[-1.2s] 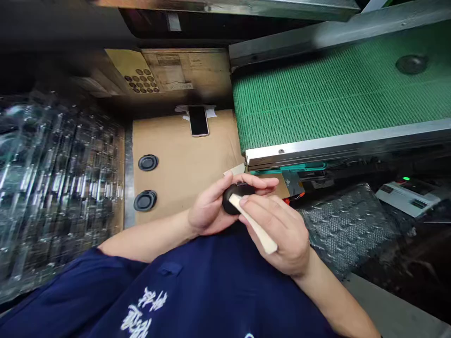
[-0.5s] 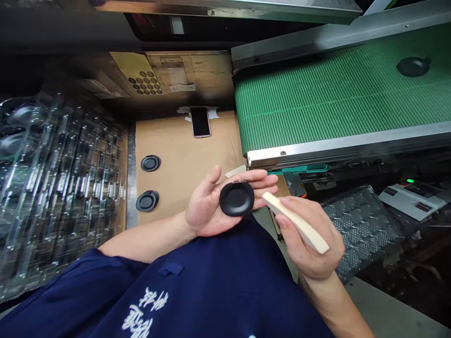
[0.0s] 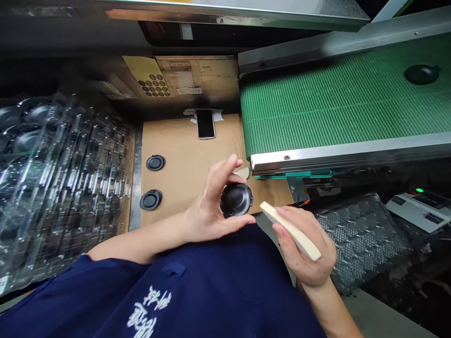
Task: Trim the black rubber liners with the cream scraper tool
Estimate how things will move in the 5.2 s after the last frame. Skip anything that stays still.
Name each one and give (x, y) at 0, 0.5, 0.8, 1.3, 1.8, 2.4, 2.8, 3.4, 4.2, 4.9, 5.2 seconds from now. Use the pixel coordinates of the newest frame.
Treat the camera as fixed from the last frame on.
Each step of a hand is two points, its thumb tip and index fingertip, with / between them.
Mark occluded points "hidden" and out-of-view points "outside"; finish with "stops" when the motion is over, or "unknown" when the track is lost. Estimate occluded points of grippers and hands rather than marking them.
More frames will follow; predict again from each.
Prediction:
black rubber liner: (236, 200) (215, 188) (193, 189) (155, 163) (155, 161) (157, 160) hidden hidden hidden (154, 162) (154, 162)
black rubber liner: (421, 74) (421, 74) (421, 74) (421, 74) (421, 74) (421, 74) (421, 74) (421, 74) (363, 65) (176, 185) (175, 184)
cream half-moon scraper: (290, 231) (234, 219) (226, 215) (222, 217) (228, 219) (272, 225) (308, 209) (317, 204) (313, 200) (238, 165) (233, 164)
left hand: (250, 224)/(234, 159) (222, 188)/(221, 191) (201, 192)/(198, 181) (166, 165)/(156, 157) (160, 162)/(150, 157) (165, 161)/(154, 154) (197, 134)/(187, 119) (408, 95)/(430, 61) (368, 73)/(356, 51) (172, 168)/(189, 168) (171, 168)/(188, 169)
right hand: (278, 227)/(281, 212) (245, 222)/(239, 216) (240, 219)/(237, 215) (238, 219)/(237, 214) (240, 219)/(238, 214) (253, 220)/(247, 216) (276, 206)/(271, 201) (277, 202)/(275, 200) (277, 201)/(275, 197) (233, 179)/(233, 168) (234, 189)/(236, 173)

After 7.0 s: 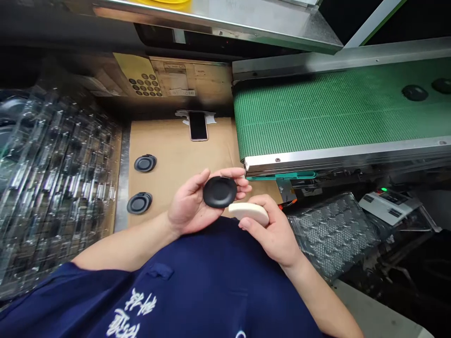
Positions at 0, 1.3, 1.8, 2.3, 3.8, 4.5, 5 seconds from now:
black rubber liner: (219, 192) (225, 191) (233, 202) (229, 193) (232, 200) (235, 205) (226, 191)
cream half-moon scraper: (249, 213) (249, 208) (252, 197) (238, 216) (221, 225) (236, 204) (218, 208)
left hand: (210, 168)/(242, 173) (220, 174)/(247, 166) (228, 184)/(255, 179) (222, 181)/(245, 179) (215, 170)/(248, 190) (219, 174)/(251, 194) (206, 170)/(231, 180)
right hand: (242, 218)/(244, 210) (247, 208)/(245, 198) (253, 202)/(249, 192) (242, 213)/(238, 205) (231, 226)/(223, 220) (237, 213)/(232, 203) (224, 215)/(220, 205)

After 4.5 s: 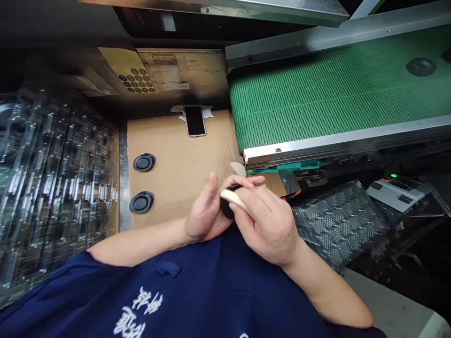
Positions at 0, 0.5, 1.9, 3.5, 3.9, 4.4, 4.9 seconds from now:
black rubber liner: (231, 201) (221, 187) (227, 202) (217, 208) (217, 195) (210, 196) (216, 195)
cream half-moon scraper: (235, 199) (216, 204) (248, 198) hidden (211, 211) (243, 215) (218, 210)
left hand: (214, 169)/(249, 188) (200, 165)/(227, 174) (227, 181)/(250, 177) (196, 175)/(246, 186) (202, 165)/(238, 180) (180, 158)/(239, 174) (192, 169)/(230, 187)
right hand: (235, 209)/(229, 198) (222, 211)/(217, 202) (245, 199)/(241, 188) unknown

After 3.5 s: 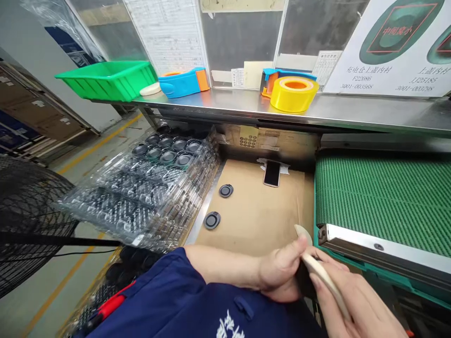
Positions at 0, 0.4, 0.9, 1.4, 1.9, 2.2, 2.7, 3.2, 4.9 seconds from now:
black rubber liner: (307, 277) (309, 262) (311, 262) (319, 265) (319, 266) (314, 260) (320, 262) (319, 276) (295, 255)
cream half-moon scraper: hidden (298, 275) (339, 307) (307, 280) (312, 281) (347, 319) (310, 293) (344, 280) hidden
left hand: (297, 234)/(343, 273) (298, 225)/(337, 260) (287, 213)/(350, 259) (297, 228)/(337, 267) (303, 230)/(337, 266) (293, 217)/(340, 251) (317, 242)/(340, 257) (318, 246)/(353, 263) (291, 233)/(316, 239)

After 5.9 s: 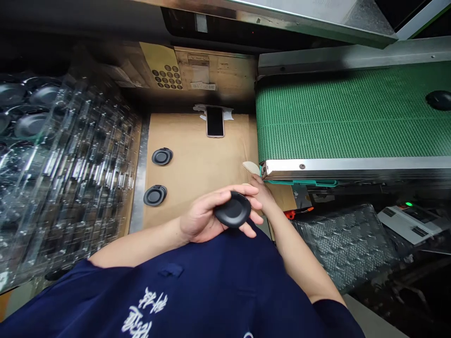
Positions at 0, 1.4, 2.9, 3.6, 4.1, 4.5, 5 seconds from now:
black rubber liner: (232, 209) (243, 218) (238, 206) (205, 191) (190, 195) (155, 194) (157, 192)
cream half-moon scraper: hidden (250, 212) (274, 213) (254, 205) (256, 205) (257, 204) (242, 194)
left hand: (228, 186)/(256, 192) (237, 195)/(259, 199) (246, 227)/(231, 165) (209, 186)/(208, 187) (197, 198)/(191, 187) (160, 197)/(146, 186) (168, 193)/(151, 188)

